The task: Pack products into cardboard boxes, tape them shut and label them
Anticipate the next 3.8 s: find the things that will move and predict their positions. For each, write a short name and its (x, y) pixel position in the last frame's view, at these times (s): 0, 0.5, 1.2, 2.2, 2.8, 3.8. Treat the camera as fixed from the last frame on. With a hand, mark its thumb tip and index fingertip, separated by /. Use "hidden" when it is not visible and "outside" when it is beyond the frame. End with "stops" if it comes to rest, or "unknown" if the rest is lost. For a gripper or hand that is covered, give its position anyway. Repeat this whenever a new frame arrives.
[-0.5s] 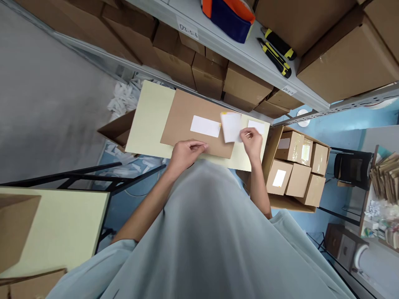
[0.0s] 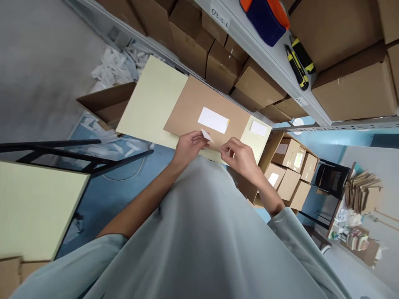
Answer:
white paper label: (209, 138) (214, 125) (215, 121) (213, 120) (213, 120) (215, 125)
left hand: (212, 138)/(209, 136) (198, 122)/(197, 121) (199, 118)/(199, 120) (200, 117)/(198, 120) (199, 118)/(199, 121) (208, 126)/(211, 114)
right hand: (222, 151)/(220, 154) (226, 126)/(224, 128) (223, 117)/(222, 118) (223, 116)/(221, 118) (223, 115)/(220, 117) (220, 131)/(228, 121)

